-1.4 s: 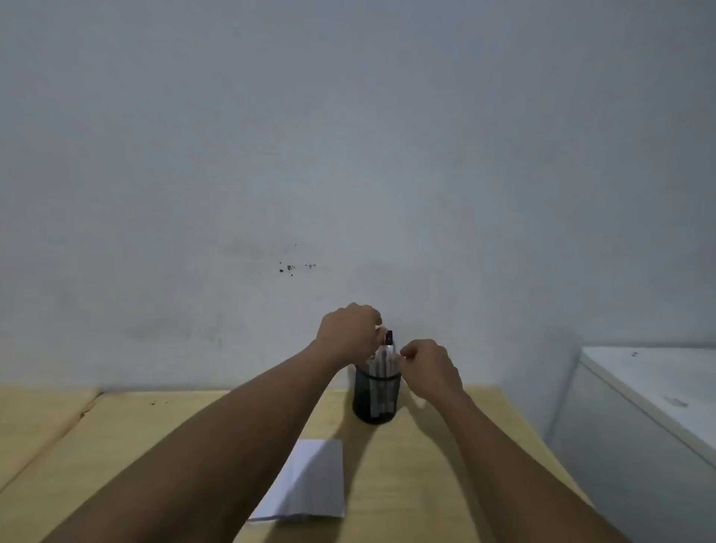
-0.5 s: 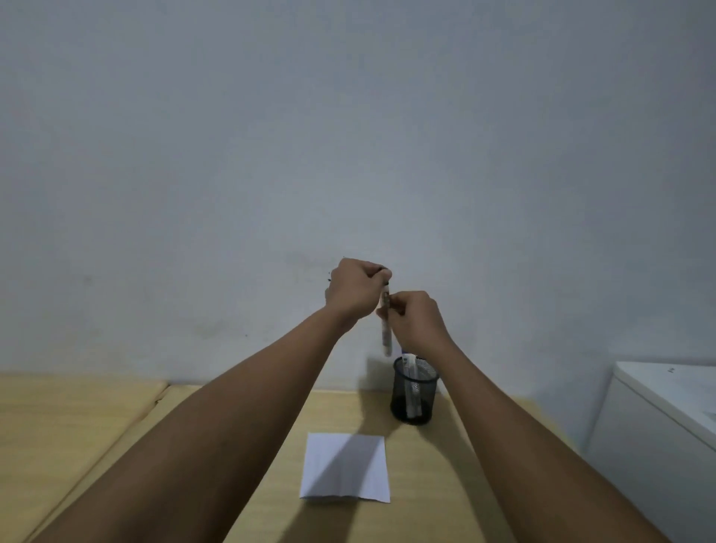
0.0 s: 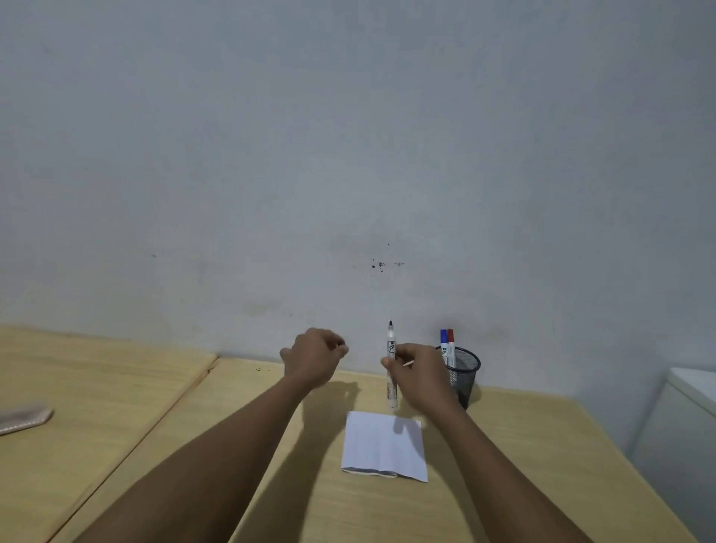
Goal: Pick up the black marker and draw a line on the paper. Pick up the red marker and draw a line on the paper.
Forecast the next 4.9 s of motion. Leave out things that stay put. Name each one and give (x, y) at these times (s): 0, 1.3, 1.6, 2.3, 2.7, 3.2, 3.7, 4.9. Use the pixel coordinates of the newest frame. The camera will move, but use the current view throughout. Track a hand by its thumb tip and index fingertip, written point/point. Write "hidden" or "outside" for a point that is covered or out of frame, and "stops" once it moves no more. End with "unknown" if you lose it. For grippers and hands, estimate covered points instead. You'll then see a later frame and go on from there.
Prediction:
black marker: (392, 365) (379, 382) (380, 385) (377, 387) (408, 360) (460, 353) (483, 326) (458, 363)
red marker: (451, 358) (451, 358) (451, 358) (451, 358) (451, 358) (451, 358) (451, 358) (461, 371)
black marker cap: hidden (327, 396) (327, 396) (327, 396) (327, 396) (409, 364) (457, 337) (457, 334)
left hand: (347, 342)/(345, 343) (354, 439)/(351, 427) (355, 442)/(349, 426) (355, 443)/(348, 428) (343, 392)/(325, 372) (405, 371)/(408, 363) (462, 343)/(462, 332) (465, 334)/(460, 329)
right hand: (382, 358)/(384, 364) (358, 380)/(356, 395) (354, 387)/(357, 402) (349, 392)/(354, 405) (379, 356)/(378, 372) (430, 344)/(426, 361) (488, 347)/(506, 333) (479, 339)/(473, 314)

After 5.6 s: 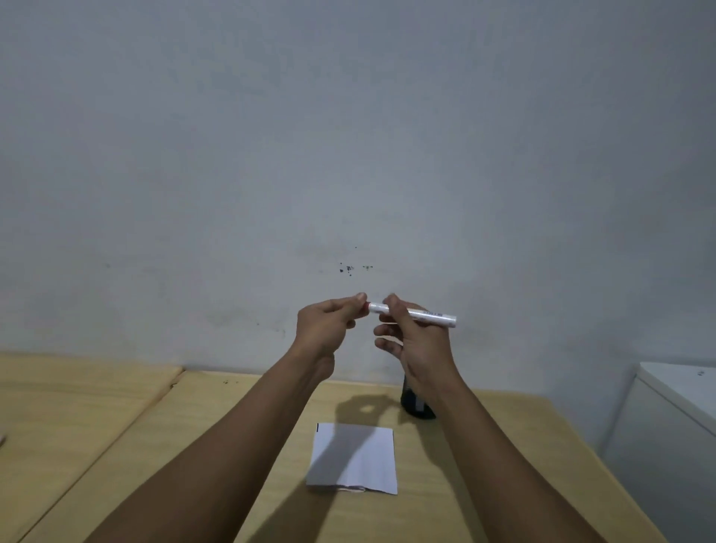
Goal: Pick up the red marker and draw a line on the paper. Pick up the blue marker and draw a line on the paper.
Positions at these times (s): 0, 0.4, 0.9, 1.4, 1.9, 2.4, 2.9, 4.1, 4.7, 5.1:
red marker: (409, 315) (361, 354) (367, 374) (346, 390) (350, 398) (348, 399) (349, 397) (409, 334) (461, 294) (461, 285)
red marker cap: (365, 307) (307, 348) (297, 382) (288, 414) (288, 414) (288, 414) (288, 414) (344, 345) (397, 307) (392, 292)
left hand: (363, 294)/(364, 301) (310, 336)/(304, 339) (297, 409)/(291, 400) (321, 462)/(322, 443) (321, 465)/(320, 447) (322, 465)/(321, 445) (324, 465)/(320, 444) (342, 349)/(346, 342) (402, 315)/(409, 299) (392, 291)/(396, 284)
right hand: (389, 299)/(384, 304) (336, 355)/(336, 345) (344, 374)/(347, 371) (320, 404)/(322, 405) (327, 411)/(328, 420) (325, 410)/(326, 418) (323, 413)/(325, 423) (377, 332)/(371, 343) (413, 290)/(405, 315) (430, 273)/(440, 273)

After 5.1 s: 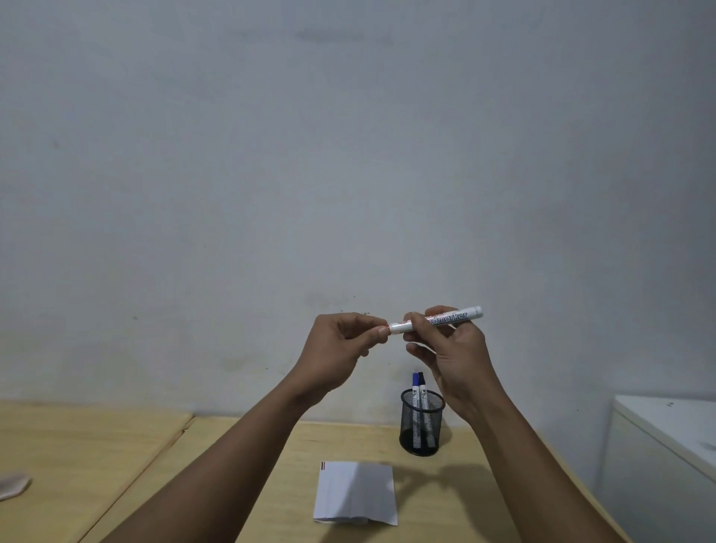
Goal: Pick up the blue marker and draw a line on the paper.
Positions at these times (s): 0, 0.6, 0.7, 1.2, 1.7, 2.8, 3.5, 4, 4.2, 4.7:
red marker: (434, 320) (426, 317) (428, 319) (409, 345) (434, 362) (424, 402) stops
blue marker: (416, 410) (416, 410) (416, 410) (416, 410) (416, 410) (406, 371) (416, 315) (404, 327) (400, 345) (396, 396)
red marker cap: (385, 329) (378, 321) (382, 321) (398, 339) (438, 337) hidden (426, 377) stops
blue marker cap: (415, 380) (415, 380) (415, 380) (415, 380) (415, 380) (399, 346) (372, 318) (346, 320) (318, 355) (299, 442)
left hand: (385, 328)/(388, 323) (376, 317)/(380, 316) (380, 318)/(383, 314) (403, 338)/(402, 334) (425, 349)/(420, 336) (405, 349)/(398, 334) (373, 314)/(374, 317) (343, 309)/(346, 317) (328, 354)/(324, 349) (305, 443)/(303, 438)
right hand: (413, 313)/(422, 313) (423, 320)/(421, 312) (425, 319)/(419, 315) (406, 349)/(415, 337) (432, 352)/(434, 330) (420, 360)/(421, 351) (396, 308)/(395, 309) (380, 330)/(381, 317) (378, 351)/(381, 341) (378, 400)/(381, 394)

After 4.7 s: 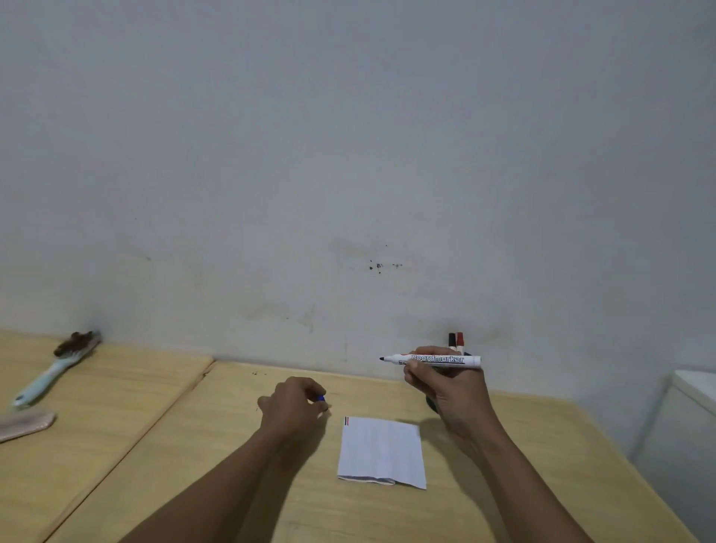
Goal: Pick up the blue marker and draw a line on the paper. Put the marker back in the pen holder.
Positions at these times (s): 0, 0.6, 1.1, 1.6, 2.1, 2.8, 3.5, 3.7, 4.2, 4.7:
blue marker: (432, 359) (405, 369) (382, 389) (380, 393) (380, 393) (378, 394) (417, 362) (423, 361) (467, 321) (537, 281)
blue marker cap: (321, 396) (326, 401) (330, 404) (330, 404) (330, 404) (330, 404) (330, 404) (329, 404) (397, 331) (452, 299)
left hand: (327, 399)/(326, 393) (348, 406)/(340, 392) (349, 450)/(346, 428) (350, 460)/(349, 428) (350, 460)/(348, 428) (350, 460)/(348, 429) (351, 424)/(331, 405) (339, 402)/(331, 396) (393, 337)/(394, 331) (455, 303)/(461, 305)
right hand: (412, 363)/(415, 356) (380, 374)/(386, 367) (360, 397)/(359, 405) (358, 398)/(358, 408) (357, 399)/(358, 405) (356, 403)/(357, 409) (395, 357)/(390, 367) (399, 358)/(392, 369) (431, 315)/(423, 328) (481, 275)/(467, 301)

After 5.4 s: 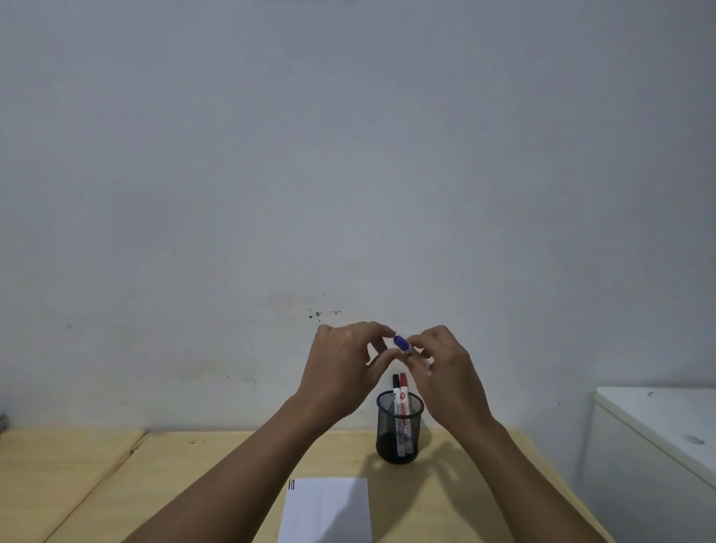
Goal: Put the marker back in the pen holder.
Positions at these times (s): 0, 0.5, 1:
blue marker: (414, 353) (415, 382) (409, 409)
blue marker cap: (402, 343) (416, 352) (410, 379)
left hand: (402, 346)/(397, 333) (410, 422)/(394, 386) (409, 432)/(397, 397)
right hand: (404, 351)/(404, 343) (412, 365)/(411, 344) (407, 382)/(407, 368)

